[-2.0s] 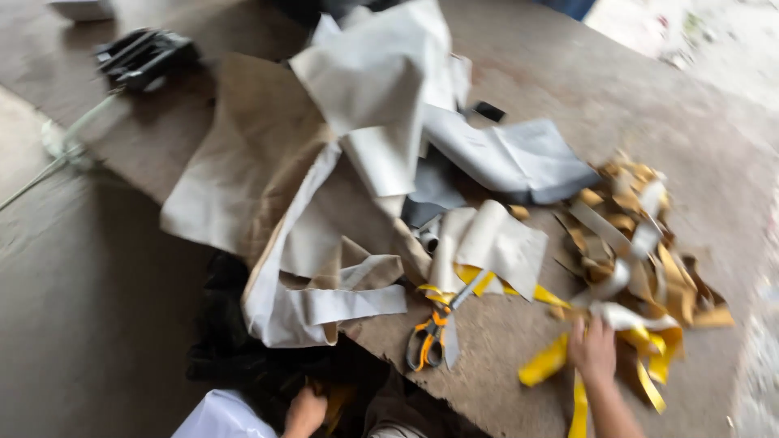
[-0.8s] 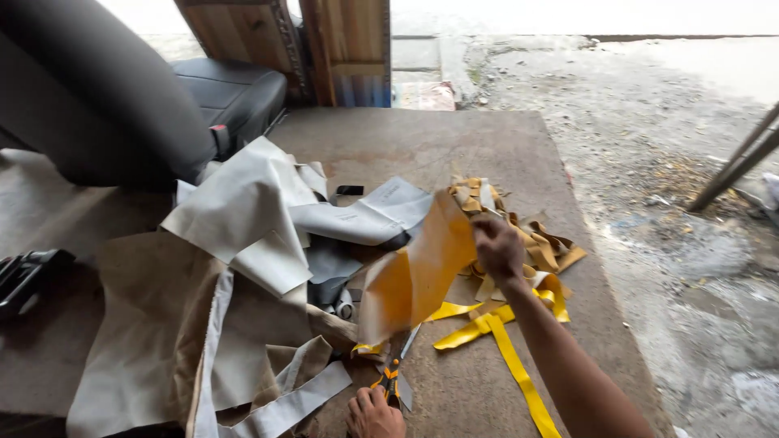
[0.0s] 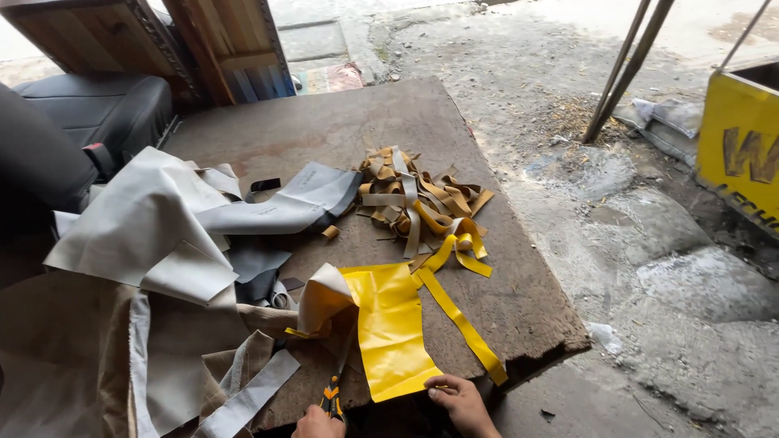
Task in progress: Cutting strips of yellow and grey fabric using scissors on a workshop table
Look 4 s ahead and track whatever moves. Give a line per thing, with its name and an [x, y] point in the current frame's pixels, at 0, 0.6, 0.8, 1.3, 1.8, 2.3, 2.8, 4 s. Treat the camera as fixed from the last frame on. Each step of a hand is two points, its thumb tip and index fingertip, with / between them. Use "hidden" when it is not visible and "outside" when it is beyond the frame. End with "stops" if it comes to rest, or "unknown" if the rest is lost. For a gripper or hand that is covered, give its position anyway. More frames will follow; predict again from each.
orange and black scissors: [335, 389] outside outside [341, 382] [313, 427] [329, 373] stops
yellow fabric sheet with pale backing: [387, 326] [401, 335] [411, 333] [416, 336] [414, 335] [403, 350] [392, 339] [408, 354]
left hand: [333, 419]/[326, 425] outside outside [368, 399]/[348, 418] outside [327, 384]/[321, 368] [396, 404]/[400, 405] [427, 432]/outside
right hand: [428, 393]/[426, 385] [435, 391]/[434, 395] [451, 388]/[474, 398] [456, 376]/[476, 350] [452, 369]/[453, 358] [422, 402]/[413, 384] [394, 399]/[388, 382] [425, 355]/[425, 362]

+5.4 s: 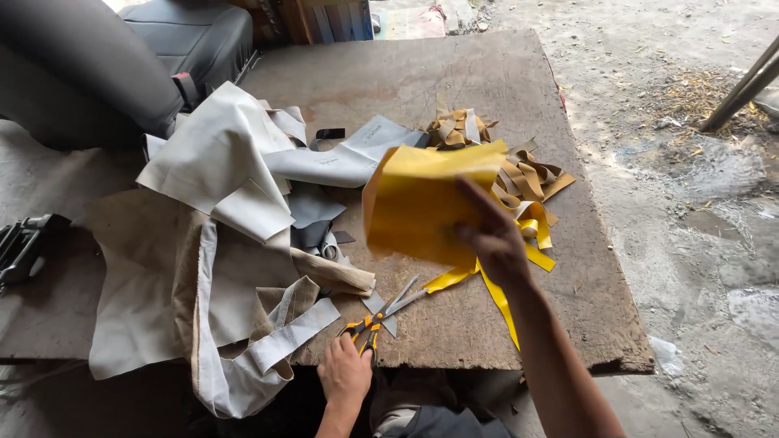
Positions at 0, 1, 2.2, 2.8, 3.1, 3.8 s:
orange and black scissors: [375, 321] [401, 398] [433, 357] [436, 343] [438, 324] [432, 305]
yellow fabric sheet with pale backing: [426, 204] [461, 335] [474, 346] [478, 351] [478, 359] [480, 358]
left hand: [372, 352]/[348, 338] [406, 431]/[401, 437] [435, 388]/[430, 392] [439, 370]/[438, 374] [437, 348]/[438, 352] [433, 333]/[436, 336]
right hand: [461, 236]/[463, 183] [473, 391]/[475, 347] [492, 421]/[481, 371] [499, 432]/[485, 380] outside/[489, 386] outside/[495, 384]

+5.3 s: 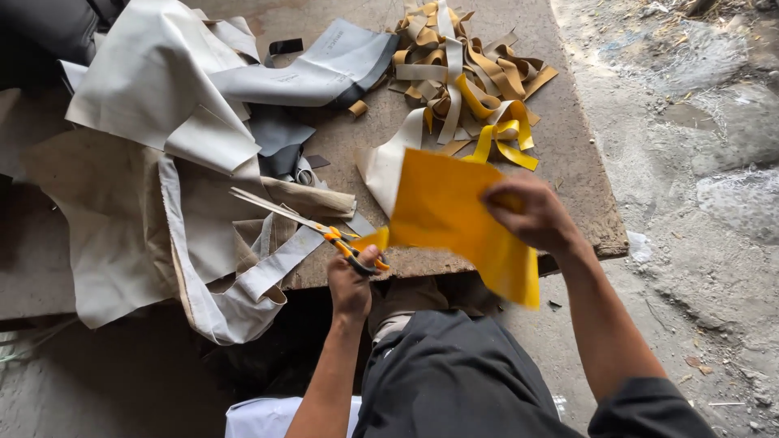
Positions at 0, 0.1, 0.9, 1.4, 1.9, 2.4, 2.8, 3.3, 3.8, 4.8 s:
orange and black scissors: [329, 235] [319, 238] [385, 314] [408, 313] [407, 310] [407, 307] [392, 295] [391, 299] [393, 302] [432, 296]
yellow fabric sheet with pale backing: [463, 219] [445, 201] [426, 206] [429, 205] [428, 204] [428, 204] [420, 212] [417, 214] [419, 215] [438, 207]
left hand: [378, 246]/[371, 247] [366, 245]/[362, 246] [416, 338]/[413, 331] [436, 346]/[437, 349] [433, 341]/[436, 346] [432, 337]/[436, 340] [417, 314]/[419, 320] [416, 318]/[418, 323] [417, 318]/[421, 322] [440, 343]/[438, 339]
right hand: [486, 210]/[480, 196] [477, 190]/[472, 147] [371, 230]/[377, 222] [384, 233]/[387, 224] [387, 230]/[391, 228] [389, 234]/[390, 236] [377, 257]/[383, 255] [375, 263]/[380, 260] [382, 264]/[387, 257] [450, 236]/[451, 197]

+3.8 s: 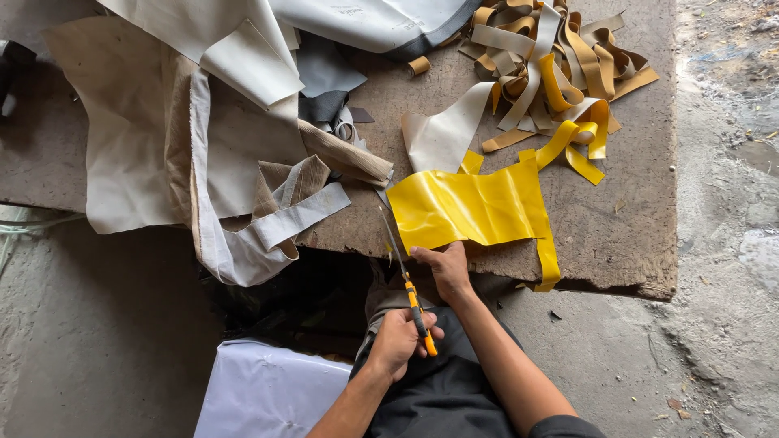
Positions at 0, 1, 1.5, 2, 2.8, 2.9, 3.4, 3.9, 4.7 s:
orange and black scissors: [411, 292] [455, 299] [489, 311] [489, 322] [497, 313] [497, 311] [495, 307] [495, 304] [498, 310]
yellow fabric sheet with pale backing: [463, 208] [487, 204] [516, 215] [508, 220] [510, 230] [505, 234] [498, 243] [491, 245] [500, 256]
left hand: [433, 315]/[436, 321] [453, 351]/[451, 345] [482, 356]/[480, 358] [488, 365]/[488, 368] [496, 352]/[497, 354] [496, 348]/[497, 351] [491, 347]/[491, 350] [492, 343]/[492, 346] [492, 351]/[490, 353]
right hand: [409, 250]/[416, 243] [492, 240]/[504, 198] [522, 267]/[546, 214] [519, 277]/[544, 217] [524, 271]/[546, 217] [521, 280]/[544, 222] [514, 303]/[540, 235] [517, 277]/[545, 221] [543, 255]/[566, 223]

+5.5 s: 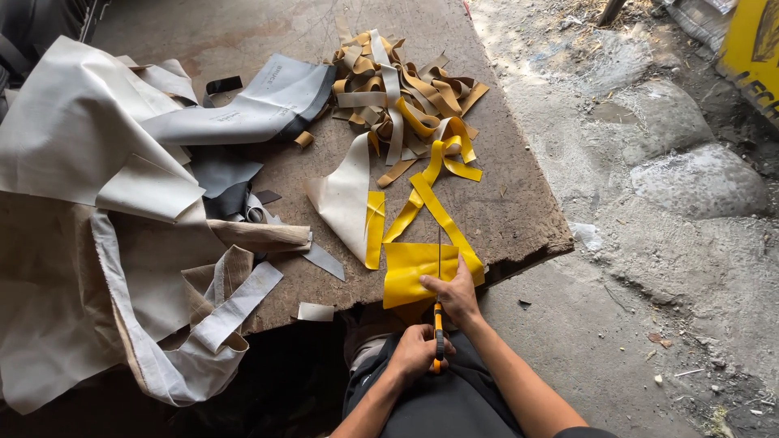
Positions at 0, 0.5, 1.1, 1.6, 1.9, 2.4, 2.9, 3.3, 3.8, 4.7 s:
orange and black scissors: [438, 310] [438, 313] [416, 302] [420, 306] [423, 310] [431, 316] [431, 316] [427, 315] [420, 310] [420, 311]
yellow fabric sheet with pale backing: [420, 273] [426, 257] [375, 163] [386, 213] [391, 223] [403, 234] [410, 245] [408, 246] [403, 257] [398, 269]
left hand: [448, 347]/[445, 343] [445, 354]/[442, 353] [431, 344]/[433, 338] [434, 342]/[438, 343] [436, 344]/[440, 344] [444, 351]/[444, 355] [444, 349]/[445, 351] [442, 351]/[443, 352] [432, 345]/[434, 344] [434, 345]/[432, 346]
right hand: [421, 278]/[457, 253] [438, 228]/[440, 225] [411, 208]/[400, 195] [426, 233]/[417, 199] [436, 261]/[425, 215] [435, 264]/[434, 213] [431, 294]/[434, 226] [427, 259]/[426, 223] [426, 295]/[426, 236] [427, 295]/[425, 239]

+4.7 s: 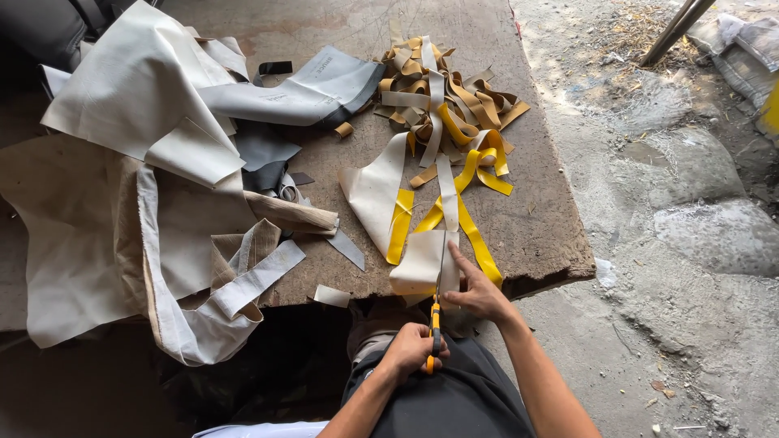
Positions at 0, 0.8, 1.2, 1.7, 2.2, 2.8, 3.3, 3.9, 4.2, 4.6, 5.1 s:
yellow fabric sheet with pale backing: [420, 265] [420, 274] [446, 228] [444, 199] [443, 199] [439, 220] [429, 240] [426, 258] [432, 252] stops
right hand: [445, 296]/[451, 241] [425, 282]/[438, 266] [459, 201]/[459, 194] [451, 214]/[444, 208] [458, 205]/[458, 185] [440, 269]/[451, 227] [433, 290]/[442, 235] [437, 278]/[446, 228] [439, 291]/[446, 235] [446, 248]/[448, 216] [437, 278]/[446, 227]

